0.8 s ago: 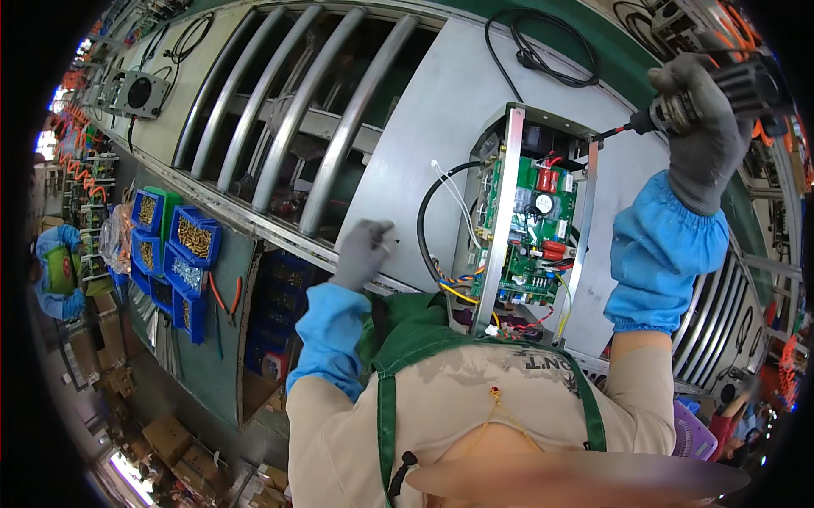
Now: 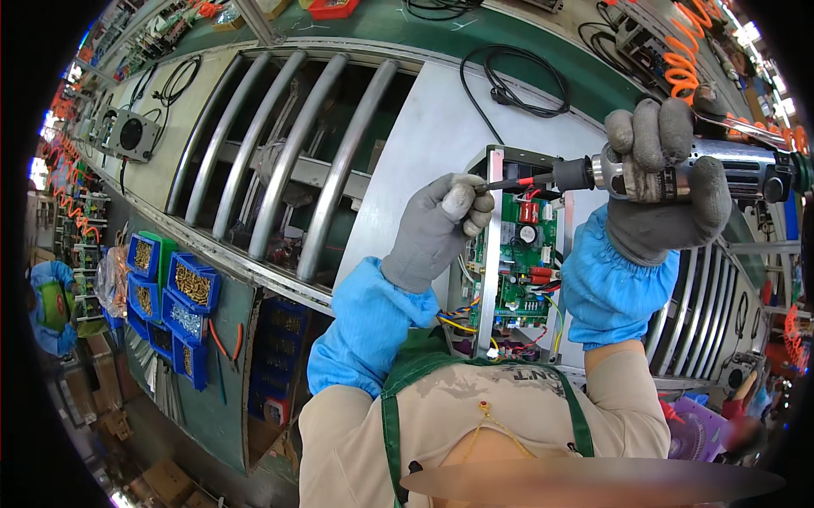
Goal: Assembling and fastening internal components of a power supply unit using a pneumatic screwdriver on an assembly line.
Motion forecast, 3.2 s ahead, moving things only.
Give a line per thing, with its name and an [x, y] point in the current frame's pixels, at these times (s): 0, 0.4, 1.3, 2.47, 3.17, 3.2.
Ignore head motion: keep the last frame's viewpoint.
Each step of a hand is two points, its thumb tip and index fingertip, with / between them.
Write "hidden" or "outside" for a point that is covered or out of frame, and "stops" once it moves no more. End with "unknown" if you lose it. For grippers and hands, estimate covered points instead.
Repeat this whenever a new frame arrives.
pneumatic screwdriver: [674, 174] [681, 174] [615, 94] [581, 52] [592, 59] [597, 59]
small black screw: [481, 188] [491, 178] [496, 149] [507, 151] hidden hidden
left hand: [458, 188]/[479, 183] [472, 173]/[487, 173] [496, 161]/[490, 152] [476, 142]/[487, 151] [469, 175]/[479, 162] [471, 177]/[482, 163]
right hand: [719, 179]/[707, 74] [716, 179]/[713, 85] [552, 102]/[546, 27] [525, 76]/[522, 39] [544, 71]/[542, 27] [552, 70]/[550, 27]

